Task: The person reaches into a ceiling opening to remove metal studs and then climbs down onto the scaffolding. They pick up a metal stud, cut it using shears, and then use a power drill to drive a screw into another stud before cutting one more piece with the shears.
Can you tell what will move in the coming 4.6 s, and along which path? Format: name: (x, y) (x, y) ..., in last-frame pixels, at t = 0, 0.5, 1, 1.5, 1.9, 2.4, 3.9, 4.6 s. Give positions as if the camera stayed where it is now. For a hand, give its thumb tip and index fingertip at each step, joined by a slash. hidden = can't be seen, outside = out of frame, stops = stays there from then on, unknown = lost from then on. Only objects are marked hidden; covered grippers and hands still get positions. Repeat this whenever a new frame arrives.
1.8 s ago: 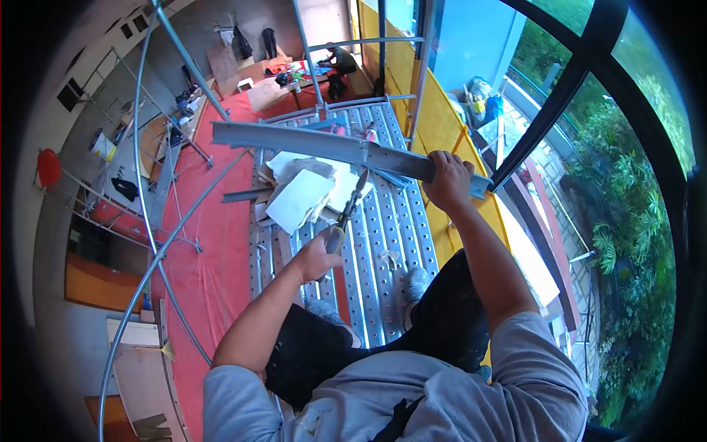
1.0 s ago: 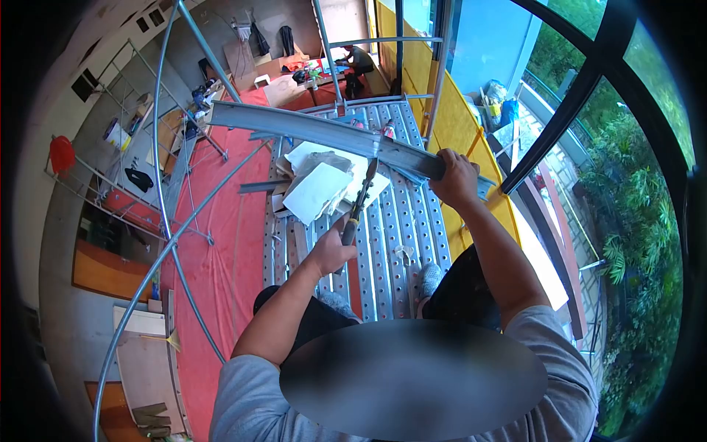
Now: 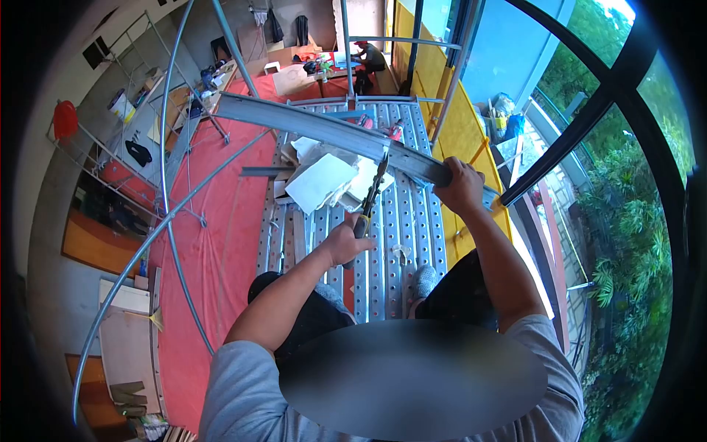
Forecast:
grey metal stud: (370, 144) (374, 155) (380, 158) (374, 154) (371, 152) stops
left hand: (370, 242)/(362, 223) (369, 246)/(362, 234) (374, 246)/(364, 235) (372, 240)/(360, 222) (367, 242)/(354, 211) (373, 235)/(353, 231) (365, 235)/(351, 217) (368, 232)/(357, 221)

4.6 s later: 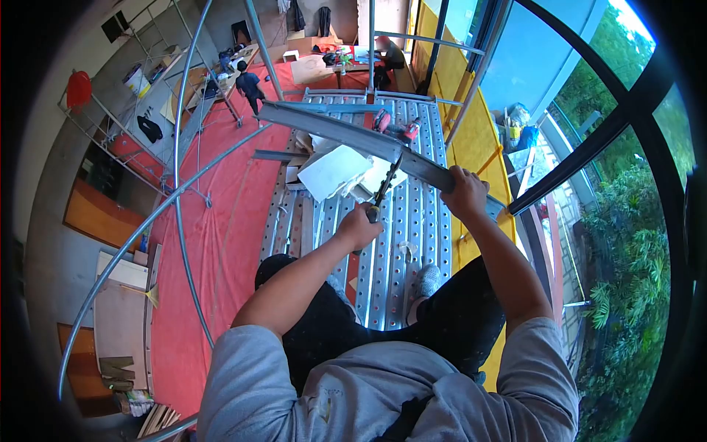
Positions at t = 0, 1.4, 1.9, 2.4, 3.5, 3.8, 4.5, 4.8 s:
yellow-handled metal shears: (379, 199) (378, 205) (379, 198) (381, 198) (377, 207) (390, 234) (391, 243) (381, 241)
grey metal stud: (389, 150) (392, 157) (389, 147) (394, 148) (390, 159) (402, 196) (417, 208) (409, 204)
left hand: (381, 224)/(370, 212) (384, 229)/(368, 218) (377, 223)/(369, 209) (376, 224)/(367, 209) (380, 228)/(364, 217) (394, 250)/(390, 252) (399, 261)/(397, 262) (389, 256)/(386, 255)
right hand: (447, 193)/(452, 173) (443, 200)/(449, 177) (438, 198)/(450, 175) (444, 199)/(450, 175) (438, 207)/(441, 184) (445, 224)/(445, 204) (442, 227)/(440, 206) (435, 223)/(432, 200)

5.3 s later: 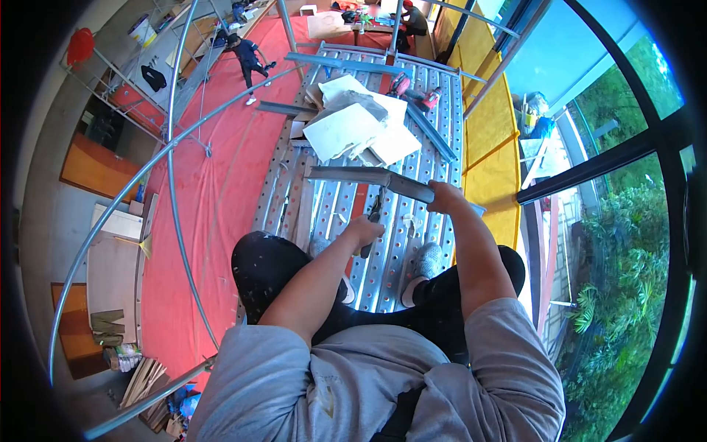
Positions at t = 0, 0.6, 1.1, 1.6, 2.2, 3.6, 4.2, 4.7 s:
yellow-handled metal shears: (374, 215) (375, 216) (379, 223) (383, 220) (385, 224) (389, 219) (384, 224) (377, 220)
grey metal stud: (407, 186) (409, 183) (409, 186) (407, 187) (410, 182) (416, 182) (430, 194) (429, 188)
left hand: (377, 231)/(374, 230) (381, 235)/(380, 237) (383, 224)/(385, 227) (387, 214)/(388, 220) (388, 219)/(391, 225) (394, 217)/(399, 223) (392, 227)/(393, 231) (385, 223)/(385, 229)
right hand: (431, 209)/(430, 185) (433, 198)/(432, 179) (432, 202)/(429, 186) (429, 200)/(426, 186) (430, 184)/(426, 181) (432, 182)/(429, 180) (429, 192)/(419, 166) (428, 185)/(429, 170)

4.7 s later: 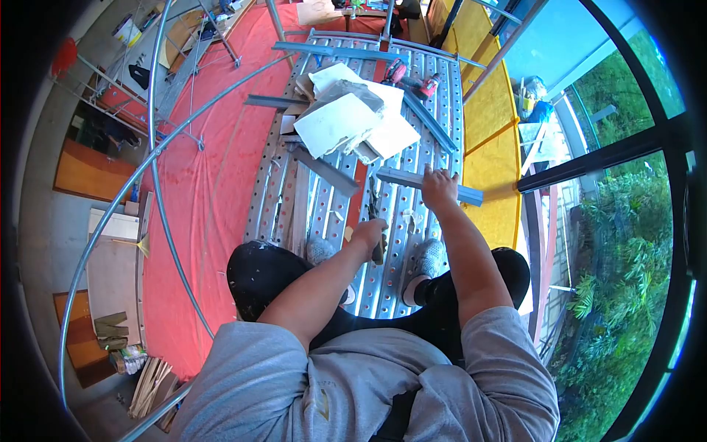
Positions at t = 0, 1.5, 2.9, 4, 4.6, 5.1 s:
yellow-handled metal shears: (376, 219) (384, 233) stops
grey metal stud: (430, 186) (473, 146) (426, 191) (424, 194) (438, 167) (476, 134)
red cordless drill: (411, 81) (411, 81) (418, 75) (433, 75) (385, 85) (354, 177)
left hand: (384, 224)/(384, 230) (401, 247)/(370, 228) (412, 81)/(413, 75) (432, 83)/(428, 81) (386, 91)/(386, 89) (353, 170)/(355, 171)
right hand: (429, 183)/(430, 167) (457, 149)/(477, 147) (422, 195)/(432, 194) (418, 197)/(430, 194) (437, 165)/(437, 157) (468, 166)/(493, 142)

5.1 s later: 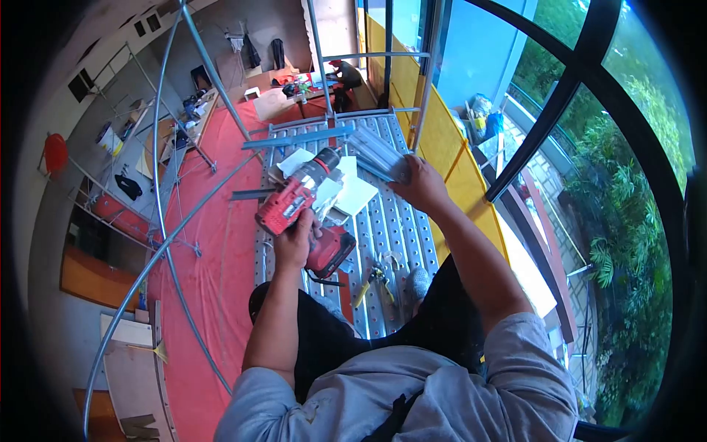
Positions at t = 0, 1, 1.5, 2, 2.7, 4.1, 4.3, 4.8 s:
grey metal stud: (389, 161) (422, 162) (401, 177) (401, 166) (398, 171) (415, 166) (404, 172) (407, 171)
red cordless drill: (307, 212) (310, 206) (328, 209) (328, 205) (320, 218) (321, 217) (332, 218) (339, 218)
left hand: (307, 211)/(311, 213) (328, 217)/(325, 213) (348, 228)/(339, 208) (346, 228)/(338, 207) (344, 234)/(336, 215) (337, 236)/(334, 224) (346, 241)/(342, 221) (354, 243)/(349, 226)
right hand: (391, 186)/(405, 161) (406, 177)/(431, 165) (389, 190)/(407, 179) (395, 183)/(412, 173) (402, 188)/(412, 174) (406, 178)/(421, 166) (399, 183)/(412, 170) (411, 156)/(403, 157)

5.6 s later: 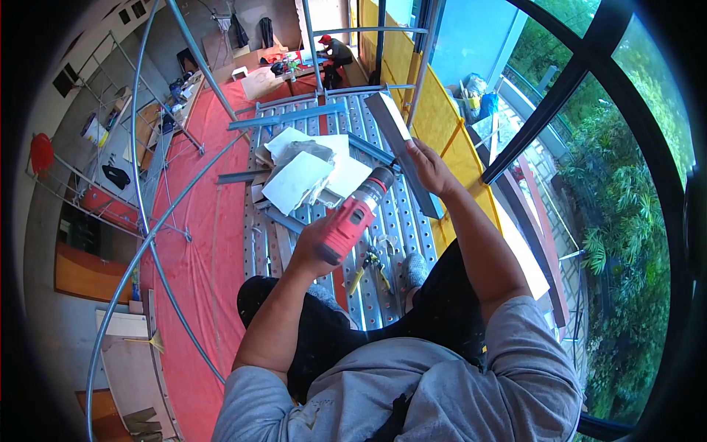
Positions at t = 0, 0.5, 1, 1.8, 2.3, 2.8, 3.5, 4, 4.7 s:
grey metal stud: (405, 154) (403, 147) (406, 141) (418, 147) (419, 146) (412, 154) (406, 165) (396, 164) (405, 165)
red cordless drill: (352, 221) (339, 220) (337, 219) (318, 214) (321, 217) (208, 200) (260, 380) (273, 389) (271, 268)
left hand: (353, 240)/(351, 220) (351, 239)/(350, 218) (349, 237)/(347, 221) (331, 233)/(329, 216) (330, 236)/(324, 213) (228, 211)/(215, 200) (270, 383)/(263, 383) (281, 391)/(271, 385) (279, 272)/(268, 265)
right hand: (409, 143)/(401, 141) (411, 139)/(398, 138) (417, 136)/(402, 129) (405, 142)/(407, 146) (402, 148)/(406, 145) (398, 144)/(405, 150) (388, 156)/(399, 155) (376, 163)/(394, 150) (388, 172)/(407, 153)

